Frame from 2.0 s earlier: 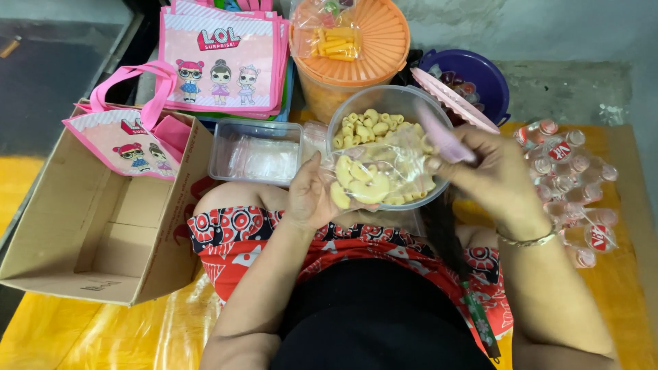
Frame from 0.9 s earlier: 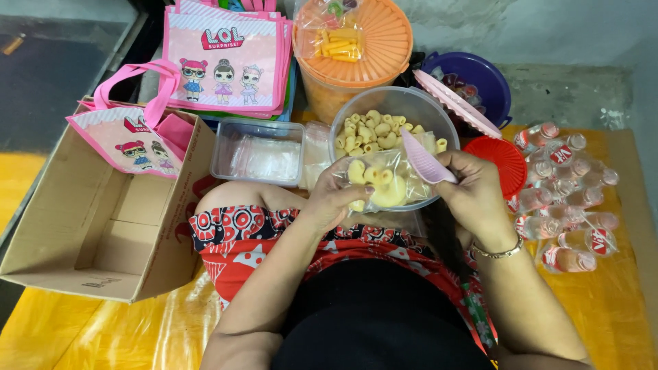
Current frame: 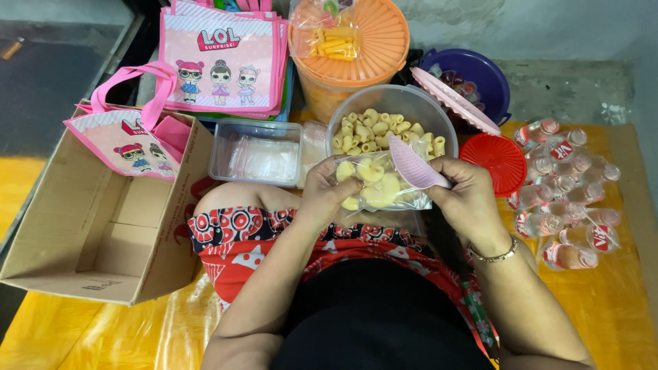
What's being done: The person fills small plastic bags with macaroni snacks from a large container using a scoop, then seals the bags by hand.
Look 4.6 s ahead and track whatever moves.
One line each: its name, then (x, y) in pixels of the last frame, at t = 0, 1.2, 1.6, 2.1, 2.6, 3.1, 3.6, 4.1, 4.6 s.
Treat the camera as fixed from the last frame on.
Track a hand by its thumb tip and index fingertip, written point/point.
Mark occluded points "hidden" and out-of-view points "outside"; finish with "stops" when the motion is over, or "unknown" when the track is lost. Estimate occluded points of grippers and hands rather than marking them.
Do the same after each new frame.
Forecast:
pink plastic scoop: (416, 168) (404, 175) (396, 177) (382, 181) (413, 166) (379, 157) (383, 168) (373, 169) (387, 149)
small clear zip bag of macaroni snacks: (377, 182) (372, 183) (361, 183) (360, 186) (368, 179) (358, 175) (366, 188) (367, 196) (378, 184)
left hand: (370, 185)/(364, 163) (374, 178)/(368, 160) (366, 177)/(359, 159) (361, 181)/(360, 159) (360, 178)/(362, 157) (355, 173)/(318, 130) (370, 174)/(381, 166) (380, 180)/(379, 172) (370, 172)/(369, 163)
right hand: (420, 183)/(420, 175) (411, 187)/(408, 178) (402, 195)/(401, 183) (394, 196)/(391, 184) (415, 180)/(417, 179) (408, 170)/(403, 164) (382, 195)/(380, 178) (377, 194)/(376, 178) (403, 172)/(399, 162)

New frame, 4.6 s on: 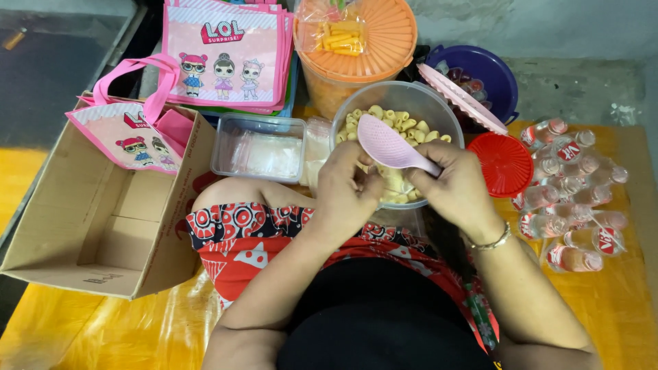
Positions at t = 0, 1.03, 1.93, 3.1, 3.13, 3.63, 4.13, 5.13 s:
pink plastic scoop: (393, 147) (391, 146) (410, 120) (370, 152) (367, 156) (391, 150) (373, 142) (398, 124)
small clear zip bag of macaroni snacks: (383, 182) (390, 184) (377, 178) (379, 130) (377, 130) (374, 158) (374, 166) (320, 141)
left hand: (376, 170)/(375, 161) (397, 155)/(381, 117) (375, 181)/(375, 157) (409, 164)/(378, 112) (405, 161)/(378, 115) (399, 175)/(375, 137) (396, 174)/(376, 142) (334, 149)/(321, 117)
right hand: (409, 171)/(405, 160) (413, 174)/(414, 150) (425, 151)/(411, 136) (401, 152)/(396, 148) (397, 153)/(392, 151) (390, 164)/(389, 156) (389, 154)/(381, 120) (421, 128)/(416, 127)

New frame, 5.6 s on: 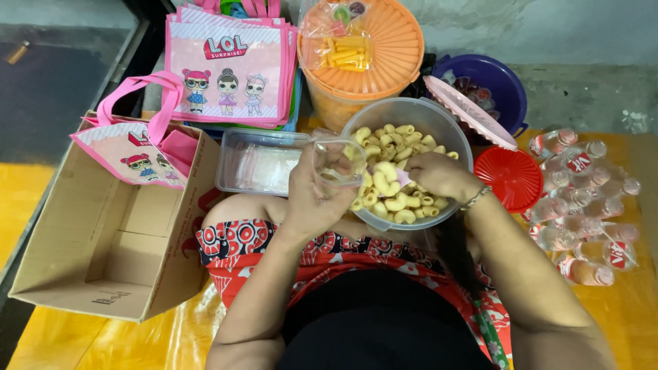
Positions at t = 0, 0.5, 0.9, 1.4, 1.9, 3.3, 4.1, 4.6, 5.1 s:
pink plastic scoop: (399, 178) (434, 160) (494, 135) (457, 148) (445, 155) (449, 127) (420, 191) (409, 183) (472, 153)
small clear zip bag of macaroni snacks: (340, 170) (371, 158) (421, 157) (419, 169) (408, 181) (397, 178) (330, 177) (339, 186) (375, 197)
left hand: (355, 181)/(342, 148) (385, 178)/(370, 140) (422, 178)/(408, 156) (419, 190)/(414, 156) (418, 186)/(420, 154) (400, 170)/(410, 154) (316, 162)/(313, 152) (334, 169)/(330, 159) (376, 190)/(380, 168)
right hand: (409, 170)/(402, 175) (460, 158)/(449, 163) (541, 129)/(524, 128) (491, 136)/(485, 147) (473, 145)/(468, 149) (484, 136)/(479, 124) (438, 187)/(435, 191) (430, 186)/(423, 181) (514, 157)/(496, 148)

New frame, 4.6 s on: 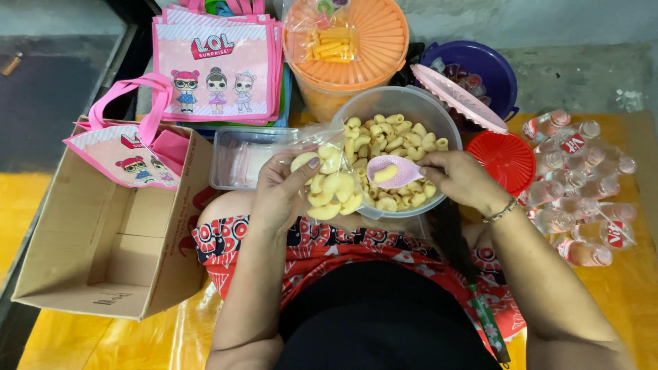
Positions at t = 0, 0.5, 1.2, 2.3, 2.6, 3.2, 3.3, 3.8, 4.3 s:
pink plastic scoop: (399, 172) (457, 137) (444, 159) (432, 176) (430, 173) (420, 144) (423, 126) (430, 142) (406, 151)
small clear zip bag of macaroni snacks: (326, 176) (362, 186) (379, 215) (377, 209) (381, 207) (383, 194) (383, 195) (388, 188) (388, 189)
left hand: (320, 160)/(316, 150) (363, 179)/(365, 156) (399, 204)/(410, 186) (401, 215)/(407, 178) (401, 215)/(419, 181) (401, 188)/(406, 164) (405, 191)/(413, 162) (407, 187)/(403, 151) (407, 198)/(407, 154)
right hand: (419, 174)/(413, 169) (497, 139)/(480, 131) (481, 144)/(462, 142) (470, 161)/(449, 160) (469, 172)/(485, 170) (464, 156)/(460, 152) (446, 154)/(474, 115) (428, 161)/(422, 148) (408, 171)/(411, 154)

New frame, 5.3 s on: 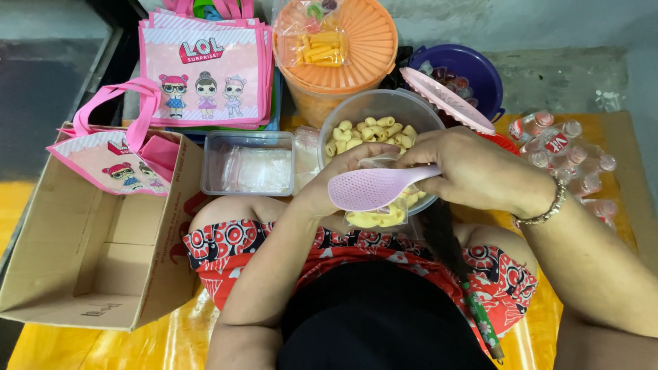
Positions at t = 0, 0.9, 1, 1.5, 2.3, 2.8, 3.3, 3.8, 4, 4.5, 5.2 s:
pink plastic scoop: (376, 187) (369, 183) (370, 179) (373, 180) (376, 189) (381, 183) (384, 207) (393, 180) (388, 176) (375, 169) (407, 156)
small clear zip bag of macaroni snacks: (377, 195) (370, 192) (369, 191) (366, 203) (365, 201) (379, 198) (377, 191) (382, 195) (380, 193) (376, 187) (311, 163)
left hand: (386, 197)/(398, 150) (380, 175)/(386, 154) (377, 171)/(383, 151) (383, 175)/(385, 151) (372, 147)/(383, 150) (387, 213)/(393, 155) (390, 198)/(392, 171) (383, 212)/(394, 176) (390, 215)/(398, 164) (383, 204)/(386, 162) (327, 193)/(318, 158)
right hand: (413, 186)/(395, 173) (406, 185)/(394, 164) (408, 181)/(393, 159) (412, 184)/(405, 178) (414, 185)/(394, 183) (423, 184)/(410, 183) (409, 198)/(405, 196) (421, 180)/(409, 173) (407, 197)/(404, 169) (407, 165)/(392, 157) (435, 162)/(427, 152)

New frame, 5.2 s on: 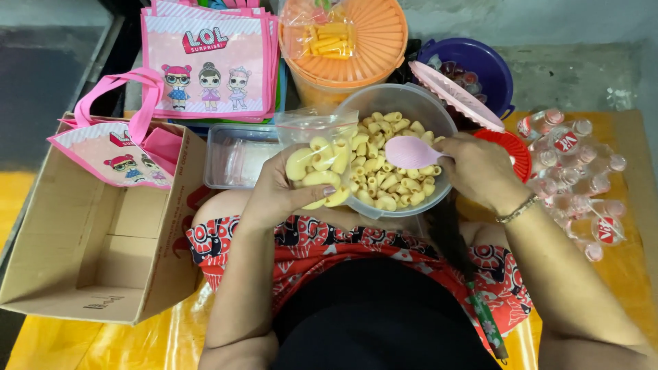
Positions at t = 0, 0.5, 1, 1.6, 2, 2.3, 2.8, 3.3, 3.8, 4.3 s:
pink plastic scoop: (415, 153) (422, 163) (406, 173) (404, 175) (394, 169) (397, 162) (399, 183) (391, 185) (435, 166) (451, 134)
small clear zip bag of macaroni snacks: (319, 160) (324, 165) (324, 169) (326, 177) (328, 175) (324, 175) (327, 176) (330, 176) (347, 191) (370, 169)
left hand: (335, 191)/(326, 155) (337, 202)/(329, 155) (329, 182)/(324, 143) (332, 191)/(332, 157) (334, 190)/(334, 159) (329, 189)/(327, 161) (333, 190)/(332, 162) (334, 185)/(334, 161) (343, 202)/(353, 168) (375, 156)/(391, 152)
right hand: (443, 160)/(436, 150) (445, 169)/(438, 167) (427, 177)/(423, 170) (424, 170)/(418, 169) (420, 169)/(414, 164) (424, 165)/(417, 164) (414, 178)/(408, 179) (410, 180)/(402, 178) (471, 161)/(456, 150) (493, 126)/(475, 118)

